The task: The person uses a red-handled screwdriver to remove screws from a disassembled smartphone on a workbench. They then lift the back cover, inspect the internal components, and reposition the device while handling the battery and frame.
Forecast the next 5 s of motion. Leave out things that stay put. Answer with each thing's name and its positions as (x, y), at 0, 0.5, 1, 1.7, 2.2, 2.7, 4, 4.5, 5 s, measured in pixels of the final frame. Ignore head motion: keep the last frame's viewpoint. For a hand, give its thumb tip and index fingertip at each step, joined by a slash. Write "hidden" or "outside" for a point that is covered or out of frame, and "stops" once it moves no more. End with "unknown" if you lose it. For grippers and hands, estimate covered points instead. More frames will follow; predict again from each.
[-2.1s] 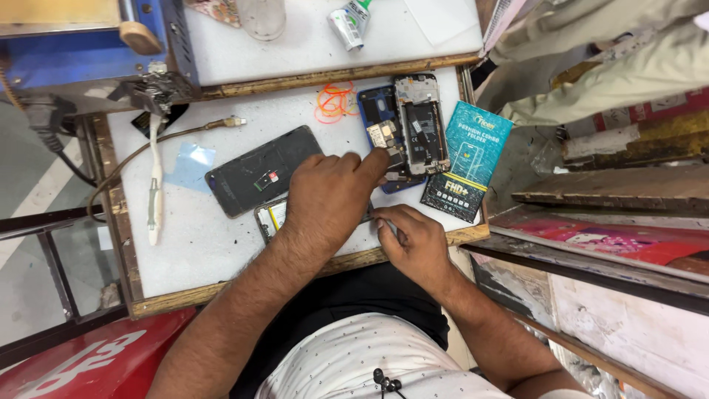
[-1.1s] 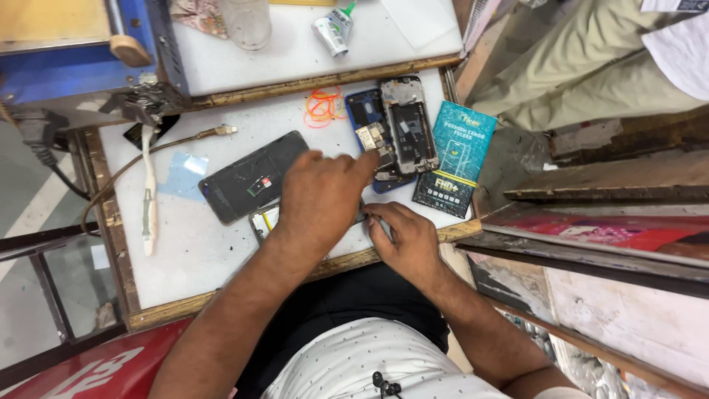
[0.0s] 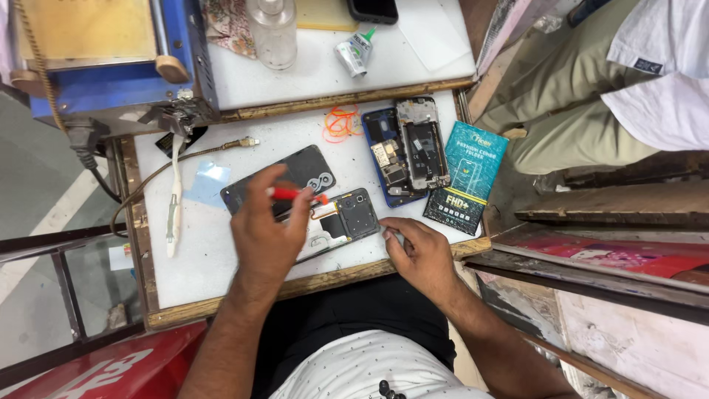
red-handled screwdriver: (297, 195) (264, 215) (266, 216) (262, 214) (285, 215) (354, 207) hidden hidden hidden
left hand: (308, 192)/(279, 168) (270, 210)/(237, 194) (271, 208)/(241, 194) (268, 207)/(237, 194) (296, 210)/(263, 190) (367, 208)/(352, 178) (381, 209)/(386, 185) (383, 209)/(390, 191) (388, 207)/(383, 181)
right hand: (387, 234)/(384, 219) (380, 215)/(379, 202) (363, 207)/(367, 201) (334, 185)/(340, 177) (400, 201)/(389, 202) (405, 221)/(395, 220) (408, 222)/(397, 221) (409, 222)/(398, 219) (395, 224)/(394, 205)

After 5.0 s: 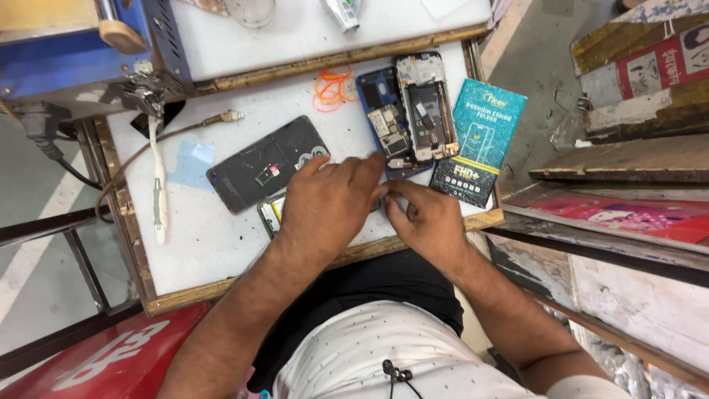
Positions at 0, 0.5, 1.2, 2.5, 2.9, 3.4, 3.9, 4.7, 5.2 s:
red-handled screwdriver: hidden (268, 209) (200, 245) (220, 239) (245, 215) (231, 210) hidden hidden (205, 225)
left hand: (383, 190)/(376, 161) (283, 204)/(241, 188) (209, 237)/(166, 238) (234, 230)/(194, 227) (253, 215)/(232, 201) (245, 208)/(220, 201) (249, 212)/(239, 210) (226, 218)/(234, 202) (222, 208)/(182, 208)
right hand: (393, 204)/(391, 184) (377, 203)/(377, 194) (370, 199)/(378, 190) (322, 257)/(306, 255) (324, 257)/(306, 254) (325, 256)/(308, 255) (326, 257)/(308, 257) (318, 257)/(301, 256) (261, 227)/(256, 215)

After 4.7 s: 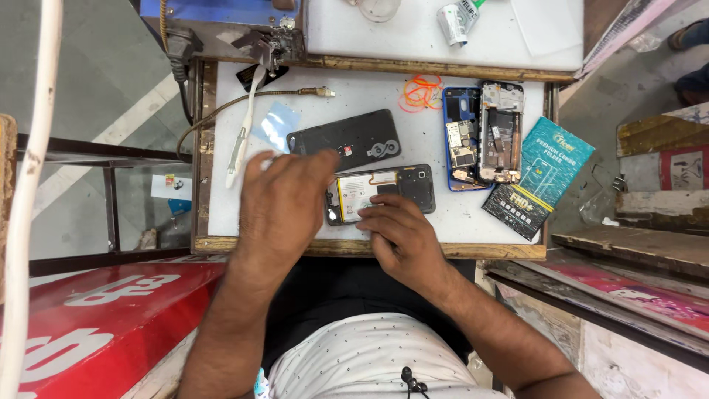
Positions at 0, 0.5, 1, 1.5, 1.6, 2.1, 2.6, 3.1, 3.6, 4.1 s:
red-handled screwdriver: hidden (297, 167) (283, 184) (285, 186) (291, 185) (314, 176) (321, 171) (327, 167) hidden hidden
left hand: (320, 166)/(333, 153) (314, 158)/(286, 145) (297, 174)/(269, 171) (300, 178)/(273, 171) (303, 177)/(276, 167) (325, 174)/(303, 146) (338, 186)/(352, 162) (352, 168)/(327, 146) (348, 177)/(343, 151) (336, 183)/(319, 178)
right hand: (378, 232)/(364, 225) (334, 189)/(333, 176) (340, 192)/(339, 180) (340, 161)/(343, 150) (346, 149)/(347, 138) (385, 210)/(374, 207) (384, 243)/(374, 244) (388, 240)/(375, 238) stops

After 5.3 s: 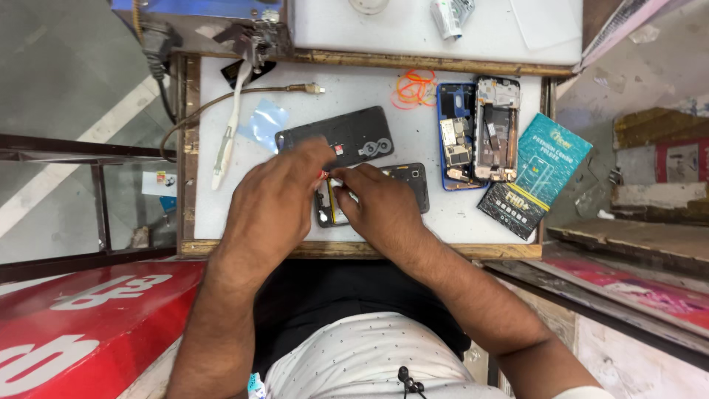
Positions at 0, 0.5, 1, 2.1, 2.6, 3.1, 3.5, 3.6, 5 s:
red-handled screwdriver: (322, 175) (327, 176) (281, 183) (291, 197) (298, 193) hidden hidden hidden (306, 189)
left hand: (322, 174)/(331, 145) (321, 175)/(334, 152) (294, 179)/(264, 163) (307, 193)/(279, 178) (307, 190)/(286, 170) (335, 195)/(324, 174) (332, 200)/(339, 181) (341, 199)/(328, 188) (321, 191)/(302, 169)
right hand: (338, 190)/(336, 173) (340, 190)/(338, 172) (332, 189)/(333, 177) (348, 177)/(342, 161) (372, 157)/(366, 150) (375, 236)/(363, 232) (382, 242)/(370, 237) (381, 239)/(369, 233) (382, 230)/(367, 226)

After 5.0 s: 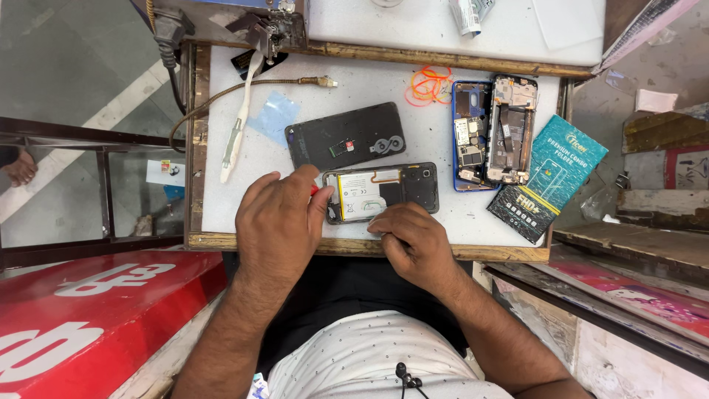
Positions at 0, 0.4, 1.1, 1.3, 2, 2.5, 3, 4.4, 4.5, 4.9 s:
red-handled screwdriver: (315, 190) hidden hidden hidden (319, 183) (320, 186) (294, 193) (300, 204) (300, 204) (313, 205)
left hand: (329, 192)/(311, 168) (332, 197)/(337, 176) (330, 187)/(334, 173) (327, 196)/(340, 182) (333, 185)/(312, 159) (331, 184)/(313, 170) (308, 188)/(283, 175) (314, 203)/(291, 185) (312, 202)/(290, 184) (332, 220)/(342, 204)
right hand: (390, 232)/(376, 228) (389, 238)/(374, 236) (399, 372)/(392, 374) (399, 304)/(398, 302) (346, 204)/(344, 186) (345, 206)/(342, 189) (336, 205)/(339, 195) (371, 212)/(362, 203) (372, 231)/(360, 218) (370, 241)/(361, 228)

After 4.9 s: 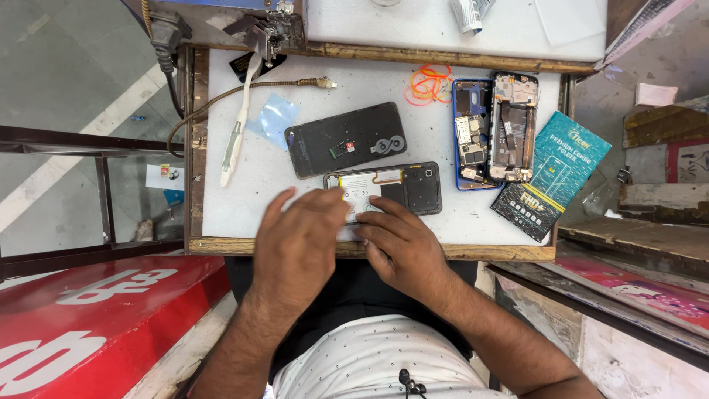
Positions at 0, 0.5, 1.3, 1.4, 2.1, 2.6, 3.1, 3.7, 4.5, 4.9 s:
red-handled screwdriver: (311, 209) (326, 210) (322, 207) (321, 207) (316, 201) (291, 211) (268, 215) (306, 214) hidden hidden
left hand: (331, 223)/(340, 207) (336, 212)/(318, 198) (334, 208)/(312, 192) (322, 219)/(335, 198) (331, 207)/(310, 182) (308, 203)/(276, 189) (284, 207)/(250, 197) (317, 212)/(297, 190) (357, 211)/(349, 198) (343, 223)/(364, 205)
right hand: (370, 243)/(360, 230) (359, 271)/(350, 258) (360, 242)/(350, 228) (360, 240)/(350, 227) (356, 229)/(350, 214) (344, 220)/(340, 210) (335, 211)/(336, 202) (353, 140)/(350, 126) (384, 233)/(378, 222) (379, 241)/(374, 218)

